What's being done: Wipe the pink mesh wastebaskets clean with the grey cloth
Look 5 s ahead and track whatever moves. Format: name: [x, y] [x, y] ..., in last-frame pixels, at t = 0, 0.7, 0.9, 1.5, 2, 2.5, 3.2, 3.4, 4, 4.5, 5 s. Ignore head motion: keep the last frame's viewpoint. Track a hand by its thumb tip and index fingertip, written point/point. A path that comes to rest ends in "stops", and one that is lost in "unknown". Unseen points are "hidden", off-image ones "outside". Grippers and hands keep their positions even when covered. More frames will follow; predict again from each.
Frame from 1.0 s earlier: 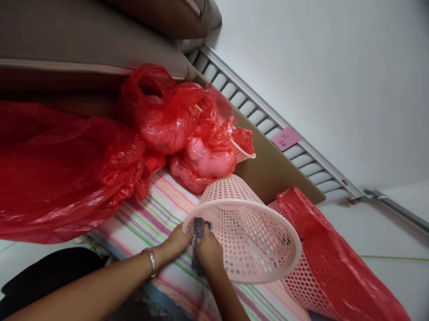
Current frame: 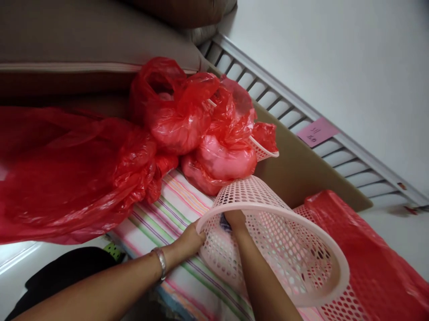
pink mesh wastebasket: [268, 241] [265, 245] [266, 244] [265, 242] [265, 244] [268, 241] [259, 244] [267, 245] [273, 243] [262, 243] hidden
grey cloth: [225, 223] [216, 241] [220, 226] [216, 230] [215, 237] [224, 220] [205, 248] [219, 243] [225, 224] [209, 242] [221, 227]
left hand: [205, 236]/[216, 227] [207, 229]/[214, 222] [207, 230]/[215, 222] [205, 234]/[214, 224] [207, 234]/[214, 224] [207, 235]/[215, 222] [205, 221]/[209, 218] [212, 236]/[216, 228] [210, 237]/[218, 215] [203, 231]/[213, 222] unknown
right hand: [226, 205]/[226, 204] [220, 241]/[222, 230] [224, 221]/[226, 216] [218, 221]/[221, 215] [219, 240]/[220, 230] [229, 205]/[227, 206] [211, 266]/[207, 249] [223, 247]/[224, 234] [228, 207]/[226, 205] [211, 252]/[211, 241] [225, 216]/[226, 213]

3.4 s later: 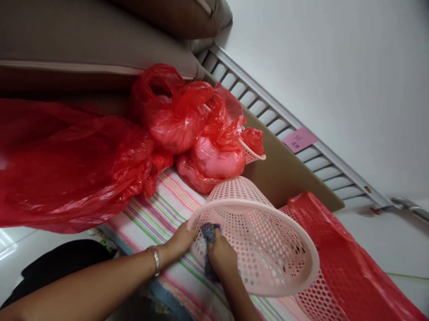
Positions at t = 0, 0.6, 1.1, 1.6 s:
grey cloth: [209, 238] [215, 221] [200, 237] [211, 224]
left hand: [202, 229]/[207, 223] [201, 230]/[209, 211] [194, 225]/[204, 217] unknown
right hand: [212, 241]/[214, 230] [218, 205]/[216, 204] [201, 245]/[202, 236] [215, 213]/[216, 211]

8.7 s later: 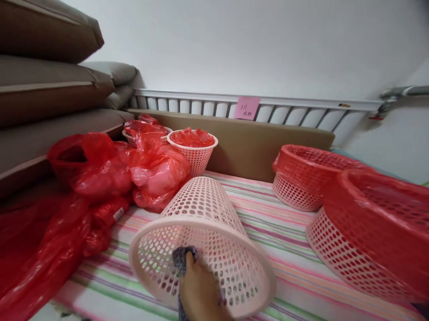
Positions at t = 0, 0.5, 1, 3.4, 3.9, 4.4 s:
pink mesh wastebasket: [202, 245] [202, 245] [202, 245] [193, 269] [189, 261] [192, 259]
grey cloth: [183, 263] [183, 265] [182, 263] [174, 292] [178, 252] [188, 253]
right hand: [187, 277]/[187, 254] [188, 278]/[186, 257] [188, 273]/[187, 256] [181, 310]/[177, 290] [185, 254]/[184, 245] [183, 223]/[185, 216]

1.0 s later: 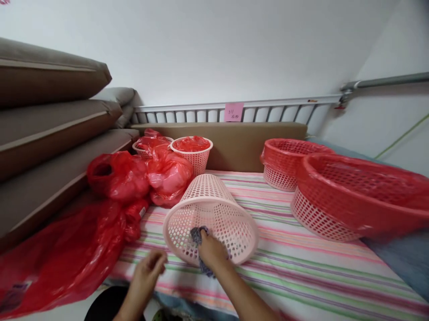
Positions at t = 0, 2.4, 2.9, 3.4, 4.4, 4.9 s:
pink mesh wastebasket: [210, 219] [207, 236] [204, 234] [205, 234] [215, 232] [215, 233]
grey cloth: [198, 239] [196, 257] [194, 233] [201, 233] [211, 250] [209, 253]
left hand: [171, 255]/[168, 257] [179, 259]/[179, 259] [176, 257]/[179, 266] [176, 257]/[181, 268] [192, 262]/[193, 266] [191, 262]/[193, 267]
right hand: [204, 244]/[202, 235] [203, 265]/[198, 256] [199, 233]/[198, 228] [194, 213]/[195, 208] [217, 256]/[213, 246] [212, 266]/[213, 254]

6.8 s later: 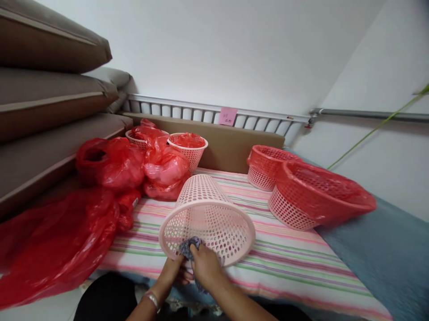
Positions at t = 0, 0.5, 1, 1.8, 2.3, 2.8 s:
pink mesh wastebasket: hidden [209, 220] [207, 219] [199, 220] [203, 221] [199, 221]
grey cloth: [190, 249] [196, 227] [192, 219] [190, 233] [196, 220] [181, 250]
right hand: [197, 259]/[193, 252] [195, 213]/[194, 210] [195, 219]/[192, 216] [197, 236]/[193, 233] [192, 201]/[191, 196] [188, 260]/[182, 255]

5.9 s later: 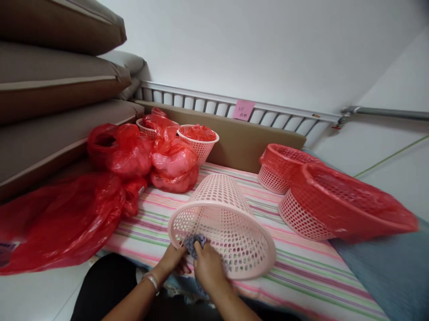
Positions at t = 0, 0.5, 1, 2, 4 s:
pink mesh wastebasket: [221, 226] [222, 225] [219, 224] [215, 223] [210, 220]
grey cloth: [194, 245] [198, 228] [200, 214] [205, 220] [187, 249]
left hand: [192, 242]/[190, 251] [191, 243]/[189, 250] [191, 240]/[190, 251] [185, 240]/[184, 249] [182, 238]/[182, 245]

